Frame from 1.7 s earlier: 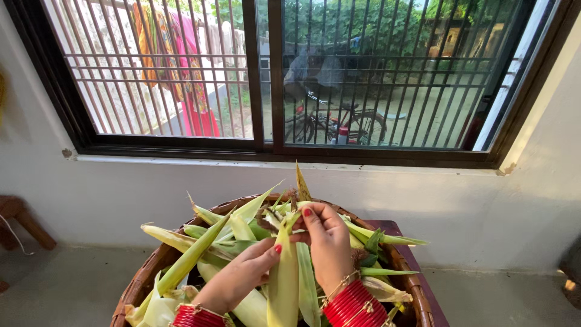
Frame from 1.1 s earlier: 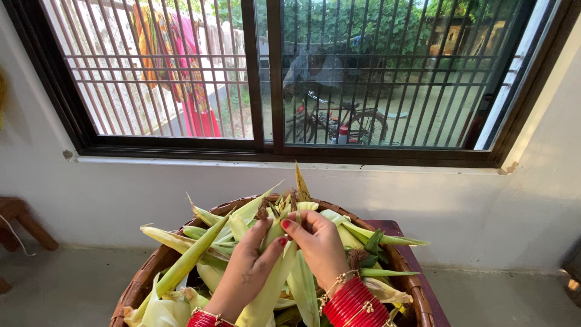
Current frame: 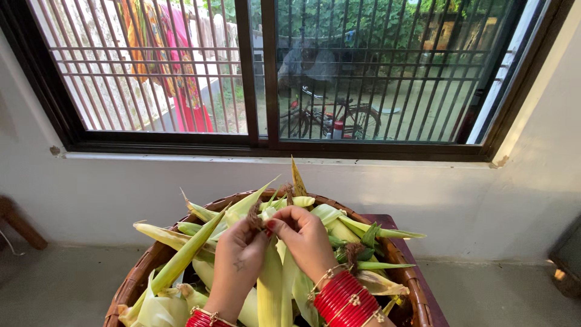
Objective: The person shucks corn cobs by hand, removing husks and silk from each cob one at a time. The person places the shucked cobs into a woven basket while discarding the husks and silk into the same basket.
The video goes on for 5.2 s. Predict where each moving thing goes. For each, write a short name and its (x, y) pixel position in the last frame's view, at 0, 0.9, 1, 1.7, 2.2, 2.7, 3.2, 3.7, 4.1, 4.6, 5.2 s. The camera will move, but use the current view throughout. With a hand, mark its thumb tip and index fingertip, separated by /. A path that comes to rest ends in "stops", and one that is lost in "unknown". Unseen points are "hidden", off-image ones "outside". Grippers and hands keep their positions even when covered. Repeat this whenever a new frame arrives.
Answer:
yellow corn cob, initially in pale husk: (271, 277) (227, 268) (229, 266) (268, 267) (164, 247) (192, 248) (222, 208) (192, 224) (200, 230) (208, 218) (209, 226)
bunch of pale corn husks: hidden hidden hidden hidden (243, 253) (250, 282) (249, 300) (234, 286) (236, 290) (250, 299) (251, 303)
left hand: (268, 230)/(271, 224) (171, 211)/(187, 213) (188, 208)/(200, 209) (252, 216)/(273, 216) (115, 232)/(139, 221) (142, 212)/(168, 213) (244, 217)/(228, 218) (209, 222)/(205, 216) (203, 221)/(206, 217) (218, 212)/(207, 205) (190, 211)/(206, 211)
right hand: (272, 221)/(272, 223) (281, 221)/(277, 225) (261, 229)/(260, 225) (274, 226)/(273, 218) (272, 238)/(274, 238) (251, 275)/(263, 217) (226, 280)/(263, 263) (248, 310)/(255, 308) (229, 310)/(236, 311) (233, 294)/(278, 233) (247, 277)/(246, 271)

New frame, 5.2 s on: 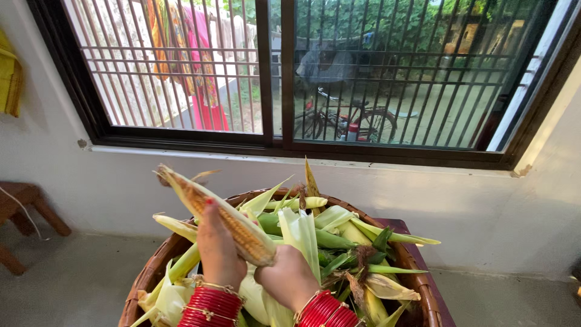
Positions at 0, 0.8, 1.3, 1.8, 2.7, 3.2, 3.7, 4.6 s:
yellow corn cob, initially in pale husk: (225, 221) (247, 241) (278, 256) (282, 263) (236, 248) (271, 271) (281, 249) (240, 245)
bunch of pale corn husks: (263, 298) (311, 287) (314, 293) (316, 293) (297, 285) (317, 295) (316, 291) (282, 294)
left hand: (208, 205)/(223, 206) (250, 212)/(262, 219) (277, 222)/(281, 237) (284, 225)/(296, 226) (221, 217)/(236, 218) (278, 223)/(293, 240) (286, 229)/(294, 229) (221, 211)/(230, 208)
right hand: (261, 272)/(260, 266) (302, 239)/(301, 240) (301, 214)/(294, 218) (306, 217)/(296, 220) (312, 226)/(333, 205) (288, 225)/(292, 248) (310, 219)/(303, 222) (253, 267)/(299, 210)

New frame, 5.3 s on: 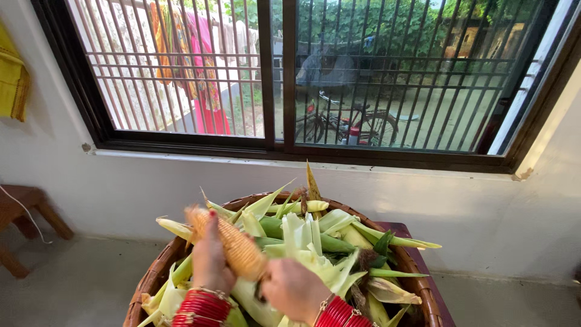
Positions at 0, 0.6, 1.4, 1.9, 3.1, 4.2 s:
yellow corn cob, initially in pale husk: (231, 245) (274, 253) (287, 249) (307, 257) (259, 274) (283, 276)
bunch of pale corn husks: (304, 277) (312, 306) (321, 305) (333, 311) (308, 307) (308, 307)
left hand: (212, 217)/(226, 225) (254, 226)/(274, 233) (263, 227)/(269, 231) (260, 223)/(247, 210) (238, 216)/(245, 220) (260, 214)/(274, 236)
right hand: (272, 283)/(269, 284) (269, 301)/(275, 250) (283, 263)/(278, 251) (295, 263)/(294, 238) (274, 273)/(299, 220) (265, 280)/(263, 277)

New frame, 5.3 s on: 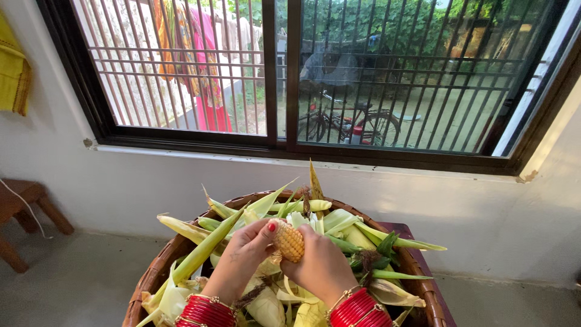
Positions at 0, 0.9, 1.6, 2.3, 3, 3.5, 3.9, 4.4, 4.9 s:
yellow corn cob, initially in pale husk: (287, 242) (283, 254) (308, 279) (274, 277) (252, 272) (250, 276) (244, 267) (250, 272) (232, 264)
left hand: (269, 222)/(287, 227) (267, 227)/(280, 234) (275, 227)/(301, 224) (259, 220)/(272, 224) (234, 209)/(252, 213) (241, 213)/(251, 209) (227, 209)/(233, 204) (245, 213)/(247, 205) (207, 206)/(212, 202)
right hand: (284, 263)/(297, 230) (285, 279)/(293, 253) (302, 272)/(284, 275) (289, 242)/(283, 257) (275, 275)/(268, 277) (264, 255)/(268, 231) (275, 279)/(274, 278) (260, 258)/(262, 249) (259, 262)/(265, 254)

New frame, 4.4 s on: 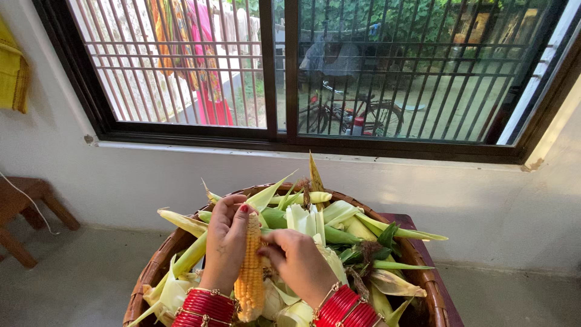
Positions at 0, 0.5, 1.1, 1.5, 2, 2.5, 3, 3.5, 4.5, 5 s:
yellow corn cob, initially in pale husk: (250, 265) (232, 258) (217, 253) (226, 248) (239, 239) (223, 244) (284, 265) (365, 250) (419, 302) hidden
left hand: (244, 206)/(246, 198) (205, 200)/(210, 196) (170, 202)/(176, 199) (180, 203)/(188, 201) (221, 204)/(234, 209) (203, 205)/(221, 212) (263, 221)/(271, 239) (328, 259)/(315, 270) outside/(435, 310) (341, 261)/(327, 236)
right hand: (259, 251)/(262, 242) (258, 255)/(265, 247) (263, 325)/(269, 313) (227, 302)/(243, 259) (237, 272)/(250, 270) (281, 294)/(282, 248) (274, 295)/(293, 249) (366, 245)/(364, 230) (413, 304)/(430, 314) (428, 255)/(442, 243)

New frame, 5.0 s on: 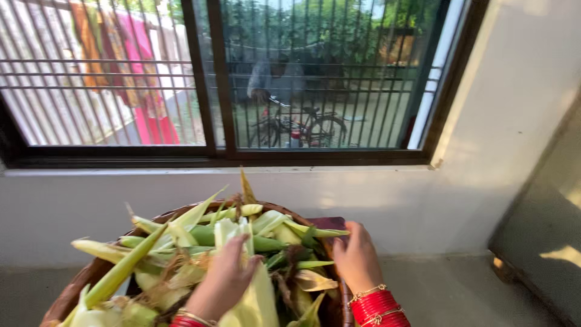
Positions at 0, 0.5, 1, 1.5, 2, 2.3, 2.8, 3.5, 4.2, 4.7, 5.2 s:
green unshucked corn cob with brown silk: hidden (172, 312) (176, 295) (205, 238) (149, 262) (125, 293) (139, 291) (196, 276) (221, 283) (197, 283) (193, 286)
bunch of pale corn husks: (251, 298) (251, 298) (251, 298) (251, 298) (251, 298) (224, 285) hidden hidden hidden hidden hidden
left hand: (258, 258)/(246, 237) (144, 241)/(158, 242) (101, 240)/(121, 240) (114, 254)/(127, 268) (101, 250)/(126, 243) (94, 251)/(119, 249) (124, 247)/(145, 252) (180, 251)/(198, 249) (218, 270)/(227, 272) (180, 249)/(206, 255) (184, 249)/(207, 253)
right hand: (338, 239)/(350, 226) (163, 299)/(183, 283) (167, 255)/(181, 254) (277, 200)/(270, 210) (228, 256)/(237, 280) (239, 283)/(255, 259) outside/(232, 311) (199, 218)/(202, 223) (221, 225)/(210, 230) (269, 211)/(261, 209) (192, 231)/(197, 240)

